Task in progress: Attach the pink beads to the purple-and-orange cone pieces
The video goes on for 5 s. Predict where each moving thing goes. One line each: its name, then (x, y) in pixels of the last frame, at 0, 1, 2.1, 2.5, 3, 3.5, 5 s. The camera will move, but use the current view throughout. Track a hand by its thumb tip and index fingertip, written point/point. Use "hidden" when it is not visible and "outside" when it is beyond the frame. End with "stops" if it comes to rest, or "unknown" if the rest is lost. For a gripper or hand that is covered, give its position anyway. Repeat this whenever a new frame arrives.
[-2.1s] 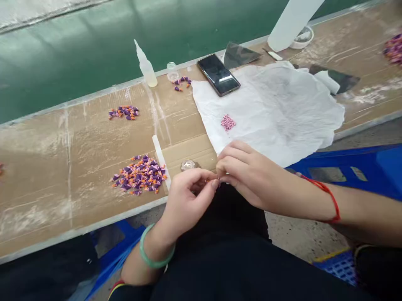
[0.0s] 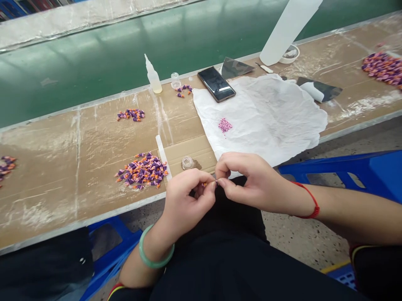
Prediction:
purple-and-orange cone piece: hidden (188, 187) (177, 181) (176, 187) (182, 190) (186, 188) (187, 190)
tiny pink bead: (216, 180) hidden hidden (187, 182) (189, 187) hidden hidden
left hand: (211, 182)/(213, 191) (191, 186)/(193, 189) (181, 183)/(178, 183) (182, 191)/(176, 185) (186, 196)/(178, 190) (188, 195)/(182, 188) (187, 194)/(186, 190)
right hand: (221, 181)/(225, 186) (200, 160)/(203, 160) (192, 164)/(198, 166) (187, 185)/(193, 185) (192, 188)/(194, 193) (194, 190)/(199, 193) (197, 187)/(193, 194)

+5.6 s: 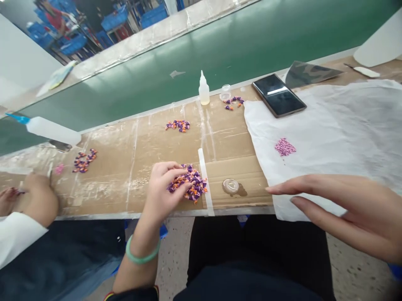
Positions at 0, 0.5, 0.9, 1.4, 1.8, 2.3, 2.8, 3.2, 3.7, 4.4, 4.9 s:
purple-and-orange cone piece: hidden hidden hidden (184, 140) (194, 167) (206, 189) (270, 215) (280, 235) (261, 204) (250, 210) (248, 208)
left hand: (187, 178)/(187, 174) (179, 132)/(181, 132) (177, 134)/(183, 131) (186, 143)/(183, 140) (194, 167)/(191, 165) (209, 190)/(210, 190) (296, 221)/(291, 191) (295, 227)/(291, 213) (277, 200)/(287, 211) (268, 213)/(266, 222) (262, 213)/(260, 223)
right hand: (289, 199)/(272, 194) (312, 182)/(292, 179) unknown

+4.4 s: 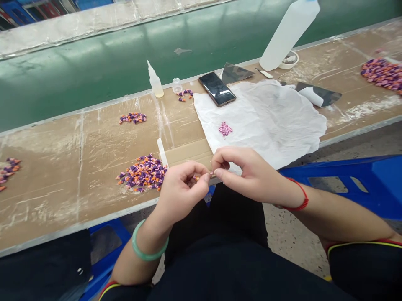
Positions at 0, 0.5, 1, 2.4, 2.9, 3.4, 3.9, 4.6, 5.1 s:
purple-and-orange cone piece: (196, 178) (196, 178) (175, 188) (172, 188) (176, 189) (176, 190) (176, 189) (156, 173) hidden
tiny pink bead: (212, 173) (210, 176) (194, 171) (182, 184) hidden hidden hidden hidden hidden
left hand: (208, 176)/(208, 184) (206, 178)/(205, 187) (181, 186)/(178, 189) (176, 191)/(172, 191) (180, 193)/(175, 192) (180, 194)/(176, 193) (180, 194)/(177, 193) (158, 176)/(160, 173) (135, 124)/(136, 124)
right hand: (219, 172)/(220, 178) (215, 176)/(218, 181) (198, 169)/(205, 172) (183, 184)/(190, 189) (186, 188)/(191, 195) (186, 188)/(190, 197) (185, 186)/(187, 198) (215, 146)/(216, 154) (222, 141)/(224, 149)

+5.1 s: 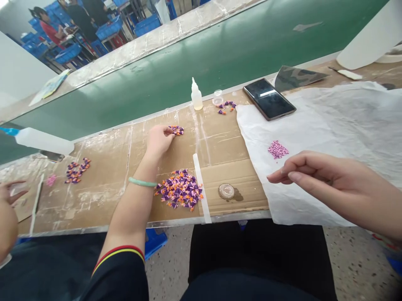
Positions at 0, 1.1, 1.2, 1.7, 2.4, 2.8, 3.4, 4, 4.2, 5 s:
purple-and-orange cone piece: hidden (204, 212) (211, 216) (234, 215) (256, 226) hidden hidden hidden hidden (210, 224)
left hand: (172, 135)/(173, 134) (212, 214)/(209, 218) (220, 219)/(219, 223) (250, 215)/(247, 203) (288, 238)/(275, 220) (268, 218)/(267, 224) (239, 221)/(242, 230) (232, 218)/(232, 224) (228, 213)/(228, 219) (219, 231)/(216, 224)
right hand: (283, 173)/(280, 179) (280, 160)/(281, 165) (281, 161)/(281, 165) (275, 171)/(278, 177) (286, 210)/(271, 220) (281, 233)/(268, 224) (258, 227)/(259, 234) (243, 218)/(246, 225) (237, 210)/(243, 219) (238, 200)/(243, 207)

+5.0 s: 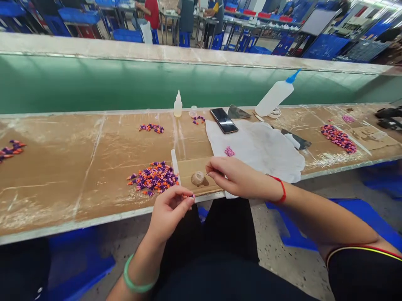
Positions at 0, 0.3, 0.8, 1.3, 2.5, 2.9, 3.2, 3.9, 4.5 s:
purple-and-orange cone piece: (188, 196) (193, 197) (192, 197) (192, 195) (201, 198) (202, 196) (211, 205) (222, 211) (165, 178)
tiny pink bead: (207, 174) (206, 177) (203, 182) (201, 188) hidden hidden (216, 205) (227, 211) hidden
left hand: (197, 198)/(193, 198) (197, 199)/(197, 198) (196, 199)/(196, 199) (197, 196)/(192, 196) (205, 203)/(200, 198) (204, 201)/(201, 198) (214, 211)/(212, 207) (219, 210)/(224, 216) (168, 177)/(168, 178)
right hand: (211, 174)/(213, 179) (207, 177)/(210, 179) (204, 179)/(207, 181) (201, 187)/(207, 193) (207, 198)/(206, 205) (209, 196)/(208, 203) (220, 196)/(214, 203) (231, 198)/(230, 209) (238, 165)/(234, 171)

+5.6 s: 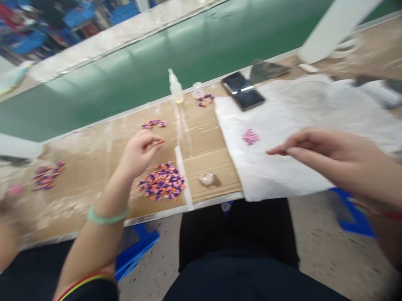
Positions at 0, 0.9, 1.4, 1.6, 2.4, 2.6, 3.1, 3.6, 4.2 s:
purple-and-orange cone piece: (158, 142) (198, 201) (212, 213) (223, 220) (250, 218) (243, 222) (238, 220) (233, 219) (227, 221)
left hand: (163, 145)/(165, 145) (200, 201)/(199, 203) (214, 210)/(213, 215) (230, 221)/(224, 224) (250, 208)/(251, 187) (249, 210)/(247, 207) (234, 196)/(239, 200) (239, 211)/(235, 221) (235, 214)/(230, 216)
right hand: (286, 151)/(280, 154) (256, 149)/(250, 152) (255, 151)/(253, 154) (253, 152)/(253, 155) (251, 187)/(255, 194) (252, 196)/(242, 207) (238, 195)/(236, 199) (240, 205)/(244, 214) (242, 211)/(251, 223)

